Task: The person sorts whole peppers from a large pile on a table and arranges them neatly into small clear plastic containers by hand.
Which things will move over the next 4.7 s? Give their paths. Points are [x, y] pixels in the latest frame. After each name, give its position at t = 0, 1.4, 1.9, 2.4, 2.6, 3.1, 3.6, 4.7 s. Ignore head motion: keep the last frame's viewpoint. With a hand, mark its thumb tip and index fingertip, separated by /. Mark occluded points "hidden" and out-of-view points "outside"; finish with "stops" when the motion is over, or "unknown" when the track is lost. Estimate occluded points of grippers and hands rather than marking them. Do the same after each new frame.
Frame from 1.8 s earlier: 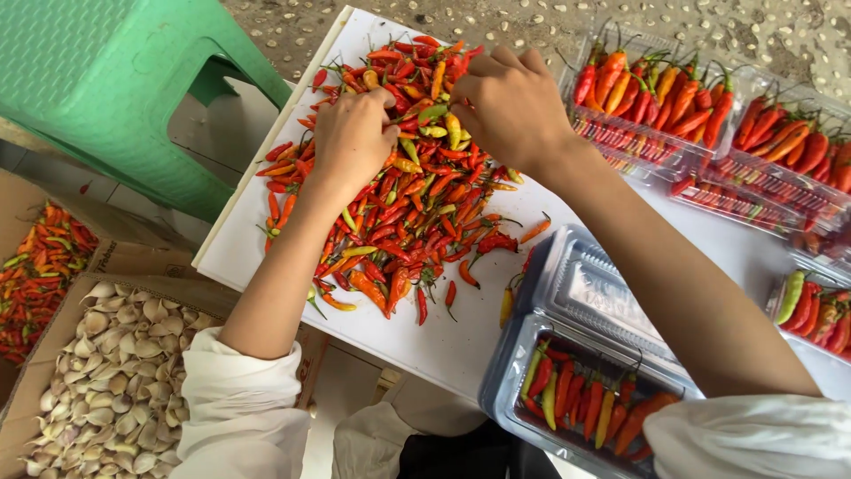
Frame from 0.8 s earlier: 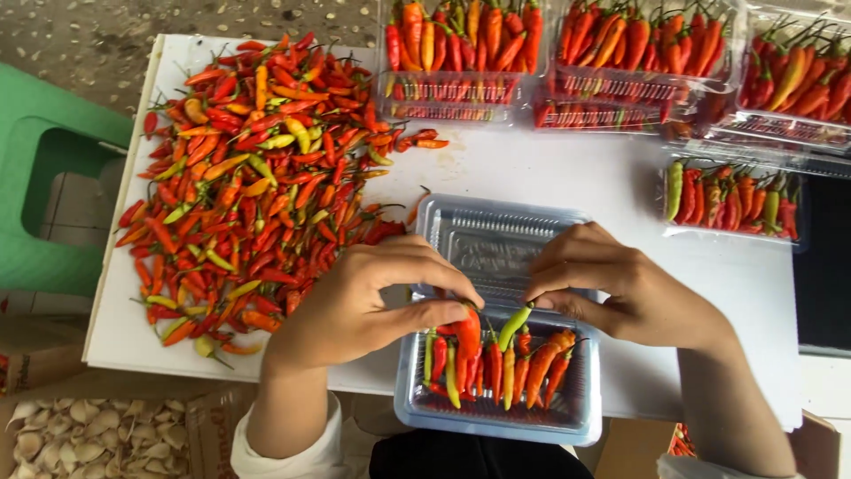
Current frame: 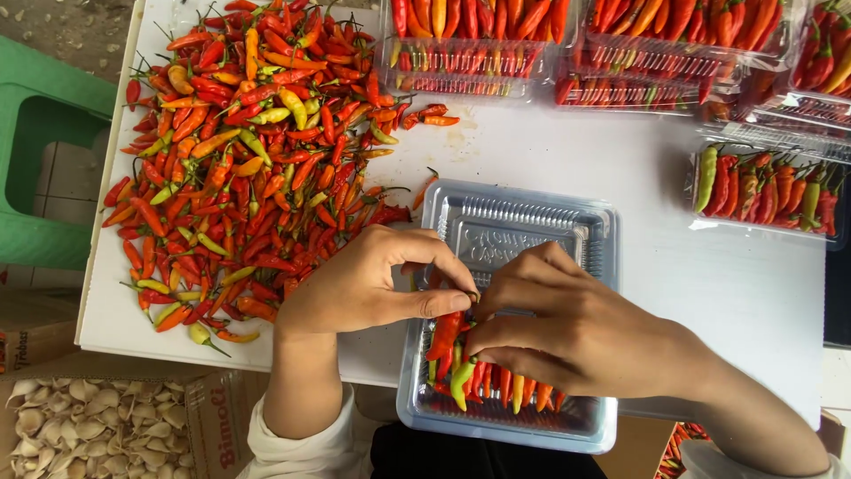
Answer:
light green chili pepper: [461, 382] [459, 372] [450, 367] [435, 362] stops
plump red chili pepper: [444, 335] hidden hidden [591, 373] [582, 397] [583, 392] [581, 381] [581, 381]
left hand: [464, 303]/[471, 293] [486, 334]/[471, 321] [497, 333]/[485, 317] [520, 344]/[510, 326] [512, 337]/[506, 326] [484, 318]/[501, 306] [475, 332]/[470, 302] [264, 172]/[258, 157]
right hand: [486, 361]/[470, 351] [516, 318]/[511, 311] [520, 322]/[508, 310] [624, 353]/[605, 344] [586, 339]/[603, 351] [595, 334]/[618, 342] [589, 360]/[584, 340] [370, 170]/[387, 165]

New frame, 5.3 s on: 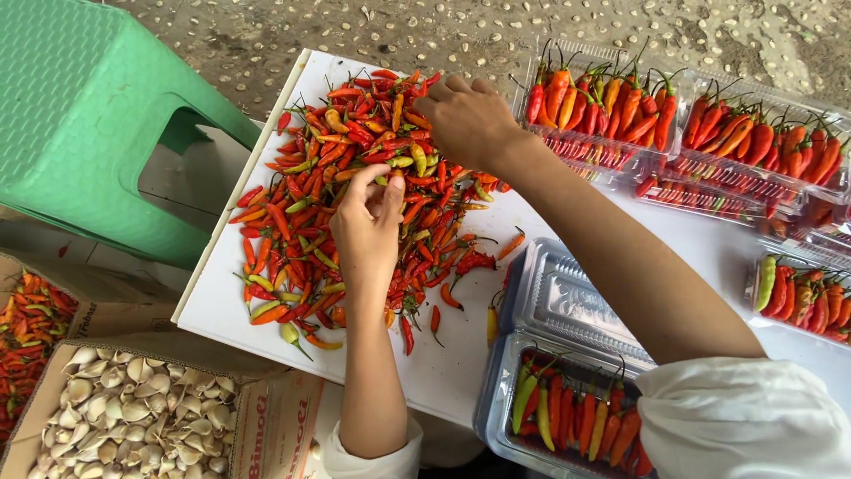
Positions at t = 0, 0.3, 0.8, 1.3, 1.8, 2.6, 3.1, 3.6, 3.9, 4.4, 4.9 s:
short orange chili pepper: hidden [402, 187] [405, 194] [407, 202] [430, 215] [475, 240] [533, 370] [535, 366] [532, 357] [532, 364] [533, 371]
long orange chili pepper: hidden hidden hidden [435, 185] [418, 191] [506, 239] [551, 389] [555, 384] [543, 373] [555, 382] [557, 383]
long red chili pepper: hidden hidden hidden hidden hidden hidden [587, 389] [560, 393] [549, 407] stops
left hand: [393, 179]/[387, 170] [403, 196]/[397, 172] [397, 187]/[401, 177] [401, 181]/[399, 170] [397, 180]/[396, 172] [477, 217]/[475, 213] [546, 352]/[549, 347] [554, 349]/[556, 347] [546, 338]/[548, 336] [550, 347]/[550, 340] [549, 354]/[545, 347]
right hand: [438, 131]/[425, 115] [436, 137]/[428, 126] [433, 165]/[436, 156] [407, 178]/[406, 172] [406, 142]/[396, 127] [500, 219]/[490, 209] [642, 390]/[617, 364] [588, 371]/[575, 363] [571, 381]/[549, 377] [575, 364]/[561, 344] [584, 360]/[567, 340]

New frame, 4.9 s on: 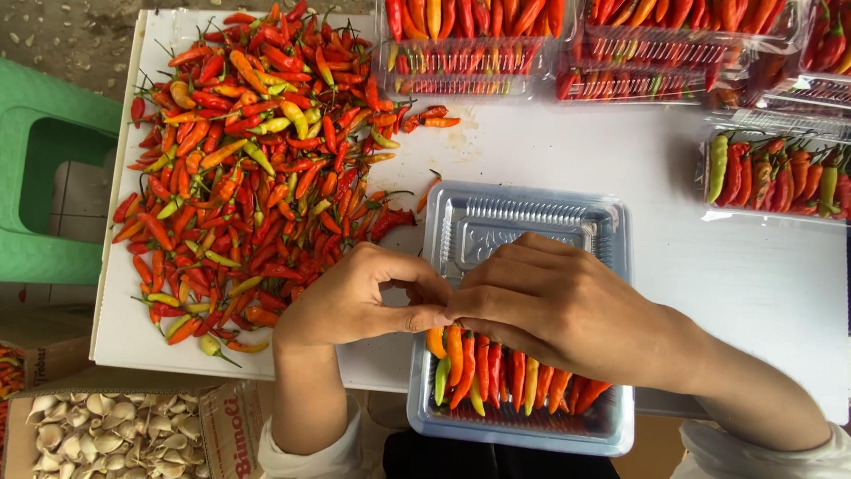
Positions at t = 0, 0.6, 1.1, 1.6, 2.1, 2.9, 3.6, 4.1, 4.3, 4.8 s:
short orange chili pepper: [435, 342] [432, 337] [429, 345] [431, 345] [431, 342] [441, 363] [493, 361] stops
long orange chili pepper: [455, 354] [498, 364] [514, 344] [515, 347] [514, 367] [507, 366] stops
left hand: [448, 321]/[450, 310] [446, 313]/[453, 304] [442, 324]/[449, 317] [444, 325]/[450, 318] [444, 321]/[450, 317] [457, 345]/[465, 335] [501, 359]/[512, 332] [458, 282]/[463, 264] [348, 188]/[349, 172] [251, 171]/[232, 146]
right hand: [466, 330]/[445, 309] [506, 344]/[486, 336] [508, 325]/[492, 318] [506, 309]/[476, 308] [518, 330]/[504, 316] [529, 337]/[521, 304] [549, 333]/[541, 297] [529, 317]/[516, 311] [527, 334]/[508, 308] [472, 315]/[449, 289]

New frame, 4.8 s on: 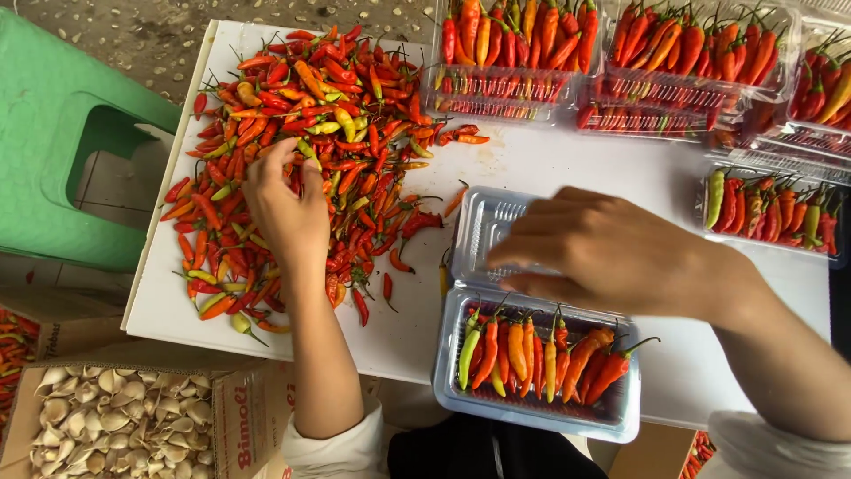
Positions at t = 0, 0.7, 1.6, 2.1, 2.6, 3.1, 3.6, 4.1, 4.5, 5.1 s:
short yellow chili pepper: [307, 150] [322, 135] [293, 168] [330, 177] [378, 188] [473, 304] [478, 299] [478, 298] [478, 302] [475, 304]
small red chili pepper: hidden hidden hidden hidden [501, 268] [524, 332] [547, 367] [562, 334] [582, 399] [591, 385]
left hand: [308, 164]/[295, 141] [302, 145]/[297, 142] [285, 146]/[286, 138] [287, 140]/[286, 132] [372, 167]/[367, 153] [488, 282]/[481, 273] [490, 275]/[482, 265] [489, 273]/[483, 266] [491, 277]/[486, 270] [490, 280]/[485, 274]
right hand: [511, 294]/[490, 272] [352, 128]/[341, 124] [322, 113]/[308, 114] [359, 122]/[355, 124] [535, 267]/[503, 247] [532, 308]/[505, 300] [562, 328]/[554, 325] [588, 303]/[577, 301] [600, 356]/[593, 361] [612, 341]/[627, 361]

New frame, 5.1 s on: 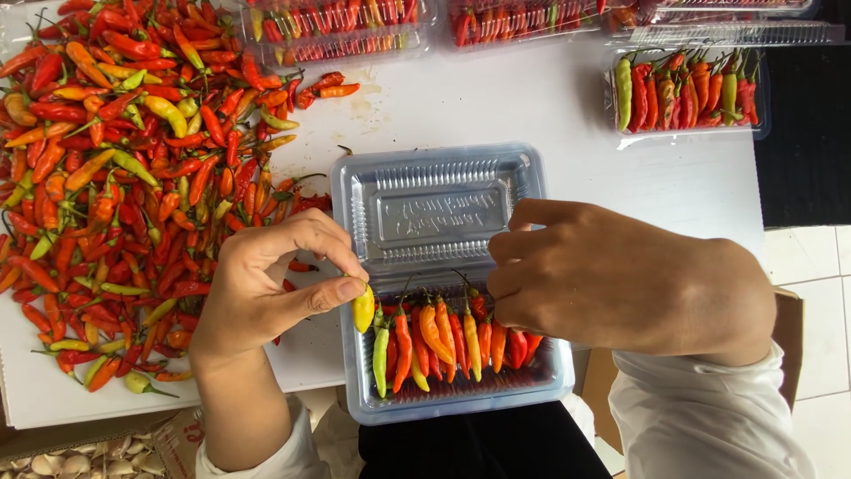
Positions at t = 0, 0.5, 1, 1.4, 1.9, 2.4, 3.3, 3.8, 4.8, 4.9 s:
short yellow chili pepper: [363, 309] [413, 350] [515, 363] [524, 365] [532, 360] stops
left hand: [361, 286]/[353, 279] [423, 338]/[418, 319] [536, 344]/[526, 335] [545, 337]/[531, 345] [547, 367]/[543, 346] [404, 276]/[409, 262] [178, 160]/[158, 137] [207, 162]/[197, 145] [190, 148]/[165, 127] [194, 150]/[171, 131]
right hand: [525, 303]/[543, 321] [518, 296]/[503, 263] [522, 284]/[529, 247] [530, 253]/[536, 247] [525, 281]/[488, 228] [507, 276]/[465, 218] [443, 281]/[399, 238] [228, 156]/[233, 137] [199, 125]/[196, 123] [198, 134]/[199, 131]

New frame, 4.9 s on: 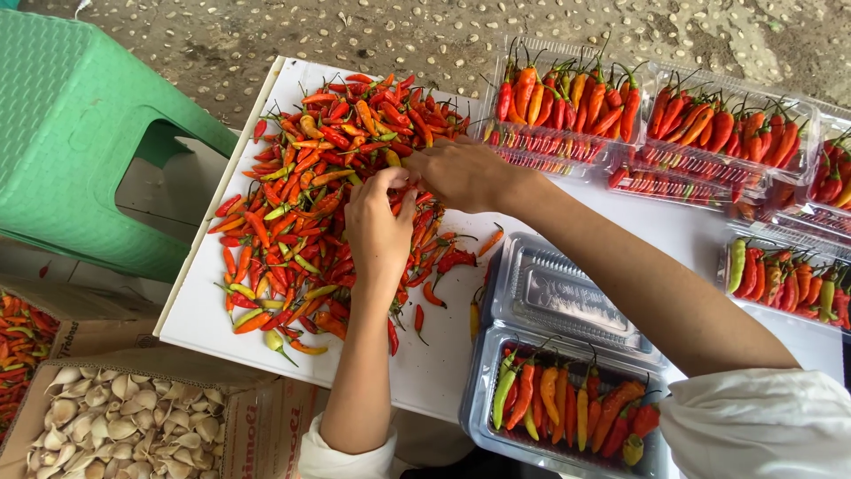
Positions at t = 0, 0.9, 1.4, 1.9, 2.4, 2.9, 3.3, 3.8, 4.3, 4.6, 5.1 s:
left hand: [414, 193]/[406, 177] [399, 189]/[400, 184] [400, 179]/[402, 174] [405, 179]/[405, 172] [405, 177]/[405, 172] [410, 177]/[408, 172] [404, 177]/[404, 171] [394, 173]/[393, 169] [394, 174]/[392, 169] [395, 175]/[394, 171] [403, 176]/[403, 171]
right hand: [421, 184]/[418, 182] [448, 185]/[445, 184] [447, 195]/[450, 195] [424, 202]/[422, 203] [435, 207]/[429, 208] [452, 216]/[446, 214] [448, 214]/[450, 212] [425, 198]/[426, 202] [422, 203]/[422, 203] [427, 208]/[427, 206] [497, 210]/[491, 202]

